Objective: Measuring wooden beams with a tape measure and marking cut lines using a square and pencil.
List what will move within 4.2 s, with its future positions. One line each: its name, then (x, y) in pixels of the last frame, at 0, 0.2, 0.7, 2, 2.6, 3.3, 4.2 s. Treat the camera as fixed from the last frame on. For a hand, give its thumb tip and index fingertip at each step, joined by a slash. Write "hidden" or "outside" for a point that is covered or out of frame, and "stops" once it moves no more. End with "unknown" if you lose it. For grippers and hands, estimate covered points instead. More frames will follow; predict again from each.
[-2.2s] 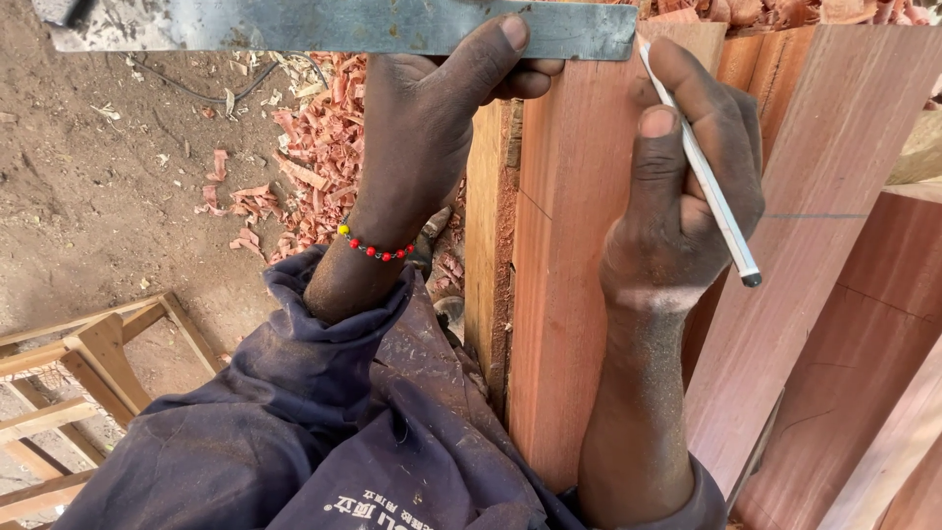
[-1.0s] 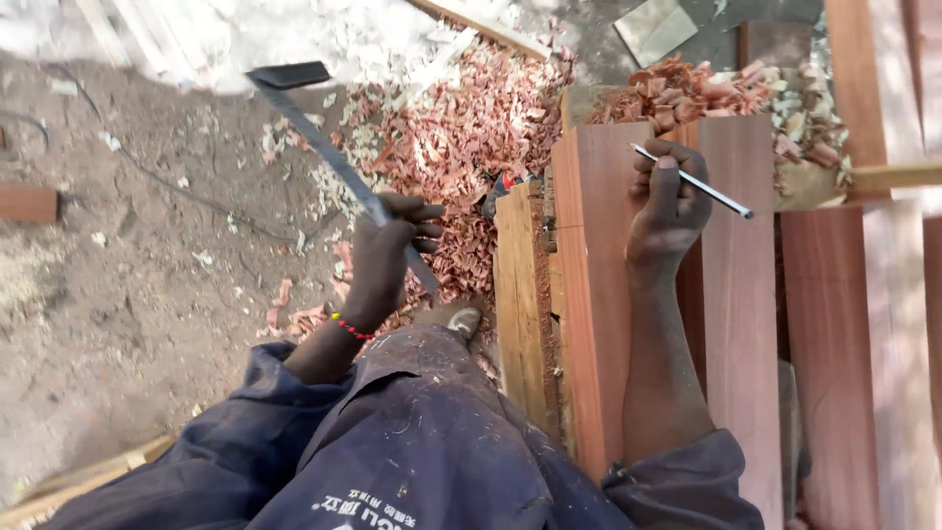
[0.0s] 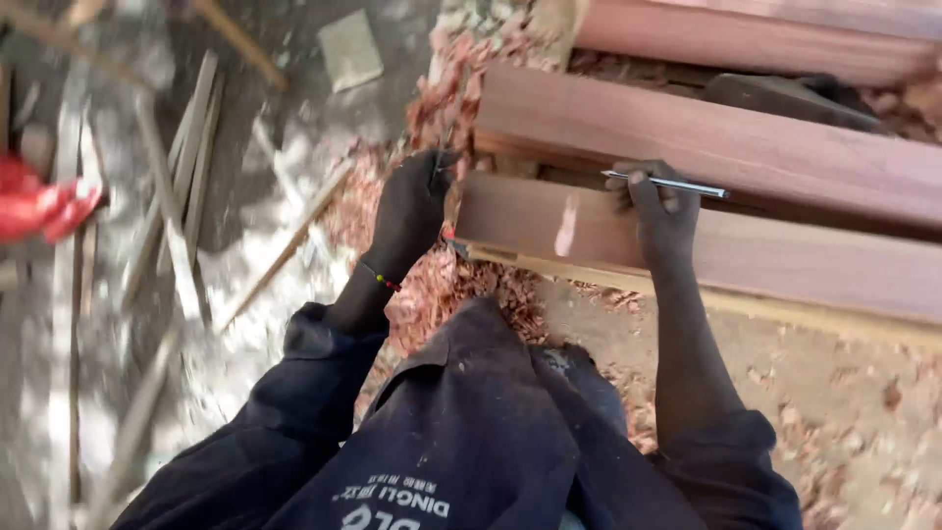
metal try square: (445, 135) (550, 128) (539, 157) (546, 203) (541, 201) (590, 152) hidden
striped pencil: (665, 183) (684, 207) (534, 393) (454, 294) (453, 291) (412, 289) (431, 292)
left hand: (444, 172)/(452, 159) (472, 166)/(476, 152) (484, 172)/(477, 182) (472, 178)/(458, 175) (470, 177)/(464, 175) (526, 129)/(519, 130) (624, 110)/(619, 120)
right hand: (634, 169)/(616, 169) (653, 188)/(635, 181) (525, 355)/(526, 336) (456, 257)/(466, 257) (458, 257)/(466, 259) (426, 253)/(421, 250) (436, 249)/(423, 239)

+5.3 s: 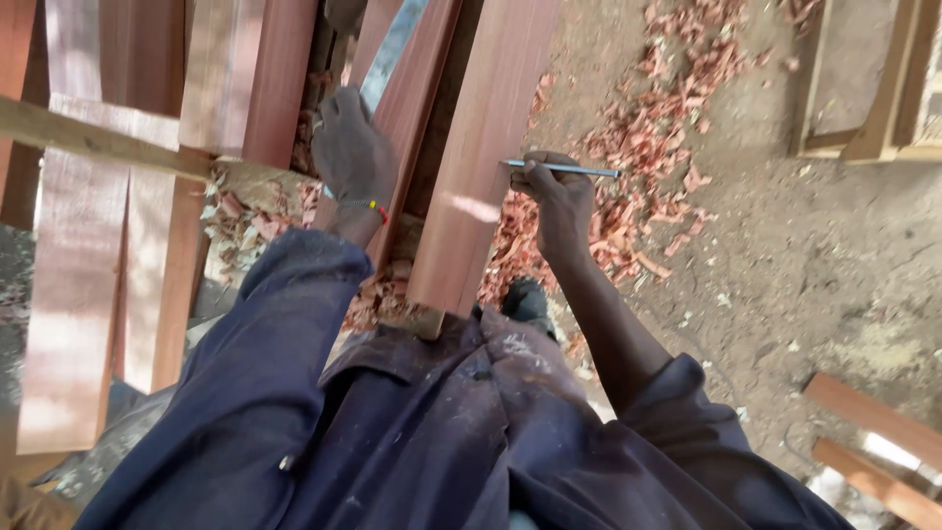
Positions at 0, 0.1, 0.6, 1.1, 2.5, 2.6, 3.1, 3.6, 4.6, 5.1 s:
metal try square: (391, 50) (396, 39) (401, 43) (406, 47) (404, 45) (400, 52) (354, 138) (308, 224) (321, 226) (321, 226)
striped pencil: (562, 168) (576, 122) outside outside (614, 25) (583, 107) (502, 369) (583, 355) (564, 341) (545, 339)
left hand: (360, 115)/(365, 110) (360, 113)/(364, 109) (368, 104)/(365, 99) (372, 93)/(367, 90) (364, 113)/(369, 122) (359, 120)/(364, 121) (335, 113)/(329, 131) (388, 244)/(383, 216) (401, 249)/(395, 231) (402, 248)/(393, 235)
right hand: (528, 163)/(523, 162) (542, 118)/(537, 115) outside outside (578, 23)/(579, 19) (553, 101)/(550, 99) (471, 365)/(465, 365) (548, 343)/(548, 336) (535, 327)/(530, 324) (519, 328)/(519, 317)

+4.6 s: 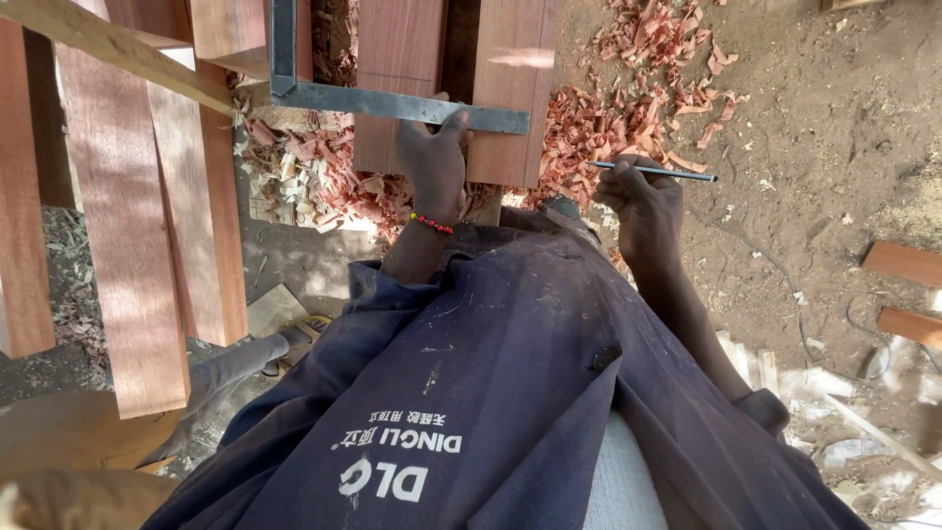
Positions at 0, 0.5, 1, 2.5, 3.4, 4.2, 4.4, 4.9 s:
metal try square: (371, 102) (372, 101) (374, 97) (381, 100) (381, 98) (427, 78) (430, 72) (424, 68)
striped pencil: (653, 171) (636, 169) (611, 159) (579, 146) (580, 148) (579, 143) (568, 223) (577, 181)
left hand: (460, 111)/(447, 97) (461, 110)/(446, 101) (464, 112)/(442, 127) (462, 112)/(448, 127) (463, 110)/(450, 128) (409, 56)/(393, 42) (407, 54)/(402, 45) (408, 56)/(407, 70)
right hand: (619, 165)/(611, 165) (604, 164)/(601, 155) (576, 157)/(572, 148) (542, 142)/(543, 139) (544, 145)/(541, 144) (550, 137)/(543, 154) (534, 217)/(528, 229) (541, 181)/(537, 186)

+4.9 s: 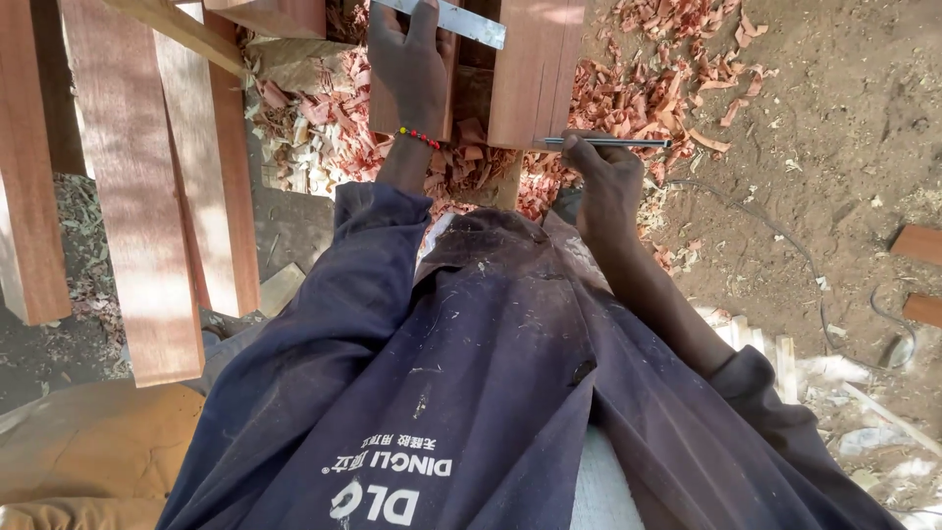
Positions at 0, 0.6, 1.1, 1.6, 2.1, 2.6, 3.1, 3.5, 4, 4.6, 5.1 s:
metal try square: (445, 16) (404, 3) outside outside outside outside outside outside outside outside outside
striped pencil: (605, 141) (599, 145) (597, 167) (604, 132) outside outside outside outside outside outside outside
left hand: (428, 2)/(426, 18) (428, 3)/outside (427, 0)/outside outside outside outside/(450, 10) outside/(452, 21) outside/(447, 14) outside outside outside
right hand: (566, 142)/(562, 147) (565, 139)/(559, 145) (561, 158)/(555, 173) (569, 128)/(560, 134) outside outside outside outside outside outside outside

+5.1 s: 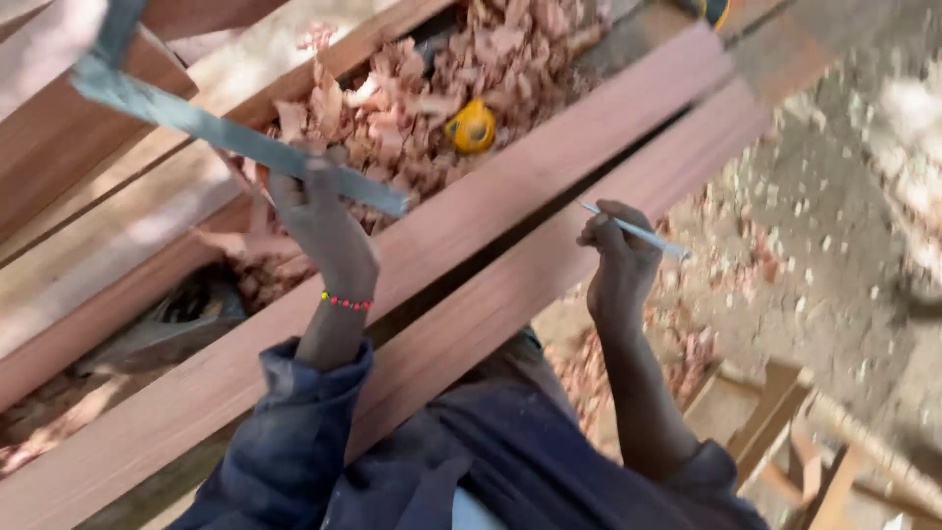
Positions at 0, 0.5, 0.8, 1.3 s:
metal try square: (206, 127) (449, 98) (456, 111) (432, 141)
striped pencil: (634, 230) (624, 170) (622, 179) (619, 198)
left hand: (320, 164)/(324, 186) (495, 102)/(488, 107) (447, 176)/(441, 168) (255, 520)/outside
right hand: (591, 230)/(589, 235) (595, 156)/(587, 152) (596, 167)/(587, 166) (595, 189)/(584, 180)

